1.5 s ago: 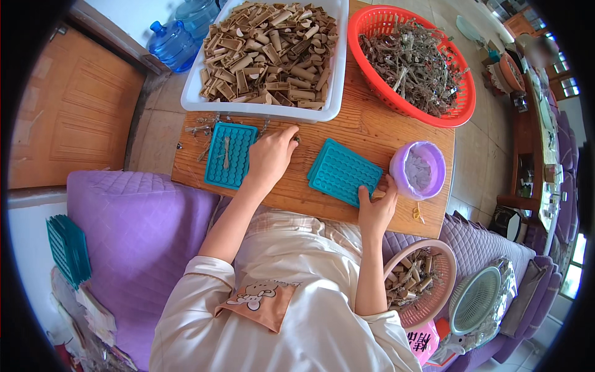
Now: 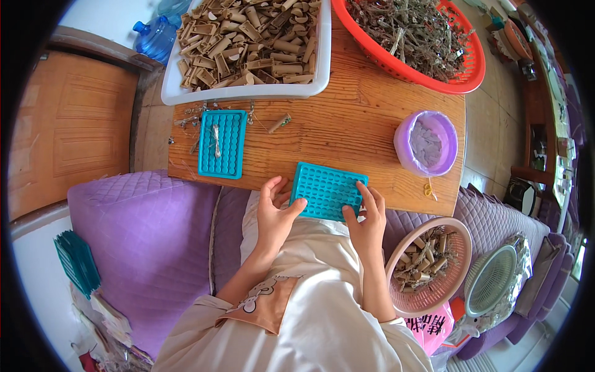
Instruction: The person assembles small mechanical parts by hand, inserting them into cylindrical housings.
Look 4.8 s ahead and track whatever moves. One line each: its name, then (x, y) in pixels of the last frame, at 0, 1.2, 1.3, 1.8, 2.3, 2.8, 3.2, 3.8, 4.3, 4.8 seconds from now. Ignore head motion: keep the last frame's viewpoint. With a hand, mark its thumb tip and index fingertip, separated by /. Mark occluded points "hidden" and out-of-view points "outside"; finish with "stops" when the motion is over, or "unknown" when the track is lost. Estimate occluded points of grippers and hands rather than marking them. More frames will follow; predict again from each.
teal button-battery tray: (329, 193) (314, 186) (315, 188) (322, 181) (341, 179) (336, 173) (333, 168) (327, 162) stops
empty teal plastic tray: hidden hidden hidden (324, 171) (342, 163) (330, 163) (330, 162) (321, 159) (264, 168) (235, 152)
small silver wire bundle: (217, 141) (217, 141) (217, 141) (217, 141) (217, 141) (217, 141) (217, 141) (217, 141) (216, 136) (211, 129)
left hand: (304, 199)/(283, 178) (285, 178)/(289, 161) (286, 179)/(289, 162) (298, 177)/(291, 159) (309, 171)/(307, 149) (314, 191)/(313, 152) (319, 190)/(323, 152) (326, 200)/(308, 151) (223, 143)/(207, 126) (215, 135)/(206, 124)
right hand: (348, 209)/(360, 185) (345, 194)/(338, 171) (336, 194)/(336, 173) (353, 194)/(357, 173) (373, 183)/(373, 161) (360, 173)/(356, 155) (366, 170)/(366, 152) (345, 191)/(359, 167) (280, 171)/(295, 138) (244, 157)/(245, 131)

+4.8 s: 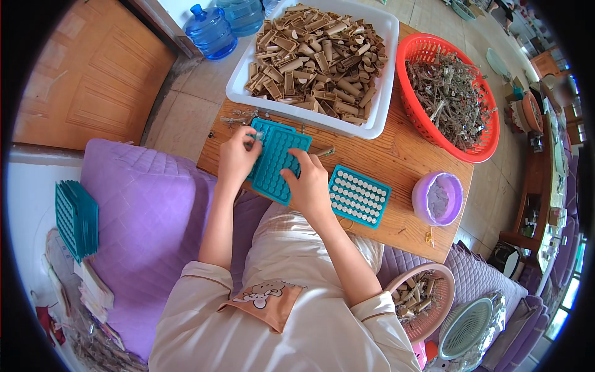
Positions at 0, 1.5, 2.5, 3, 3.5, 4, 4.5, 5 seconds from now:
empty teal plastic tray: (281, 166) (266, 153) stops
small silver wire bundle: (258, 137) (250, 146) stops
brown half-cylinder housing with wiring: (324, 153) (327, 152) (326, 194) (332, 197) (343, 220) (345, 222) (341, 226) (351, 232)
silver button battery: hidden hidden hidden hidden (383, 193) (369, 213) hidden hidden
silver button battery: hidden hidden hidden hidden hidden hidden (383, 198) (372, 221)
left hand: (258, 143)/(253, 130) (325, 160)/(323, 145) (333, 197)/(329, 171) (329, 192)/(337, 176) (345, 218)/(351, 197) (349, 223)/(355, 206) (347, 222)/(352, 213) (356, 231)/(362, 218)
right hand: (285, 172)/(294, 150) (373, 176)/(374, 172) (336, 216)/(336, 214) (340, 214)/(339, 208) (390, 193)/(391, 185) (373, 214)/(380, 208) (385, 203)/(390, 192) (377, 224)/(389, 212)

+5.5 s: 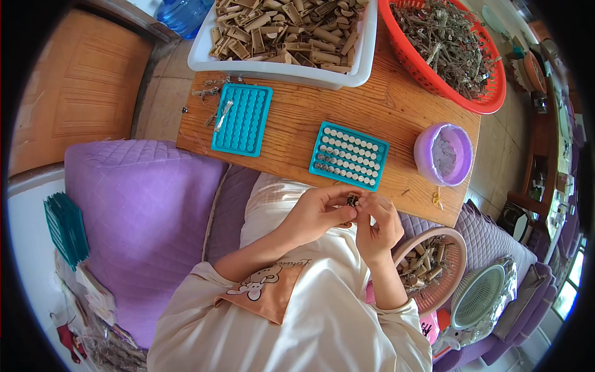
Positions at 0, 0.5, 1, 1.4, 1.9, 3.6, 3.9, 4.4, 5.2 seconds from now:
brown half-cylinder housing with wiring: (351, 206) (340, 202) (344, 199) (353, 204) (357, 201) (325, 193) (312, 172) (318, 169) (326, 188)
brown half-cylinder housing cover: hidden hidden hidden hidden hidden (304, 22) (322, 26) (347, 169) (334, 188)
silver button battery: hidden (378, 168) (370, 187) (361, 200) hidden hidden hidden hidden hidden
left hand: (355, 212)/(361, 192) (346, 201)/(354, 191) (349, 200)/(356, 186) (356, 208)/(364, 190) (358, 209)/(364, 189) (327, 199)/(336, 179) (307, 169)/(314, 148) (318, 182)/(322, 147) (339, 203)/(344, 178)
right hand: (360, 204)/(365, 202) (382, 176)/(388, 163) (372, 187)/(380, 181) (363, 202)/(371, 205) (365, 204)/(374, 206) (301, 34)/(309, 22) (321, 38)/(325, 23) (350, 179)/(351, 163) (310, 204)/(318, 179)

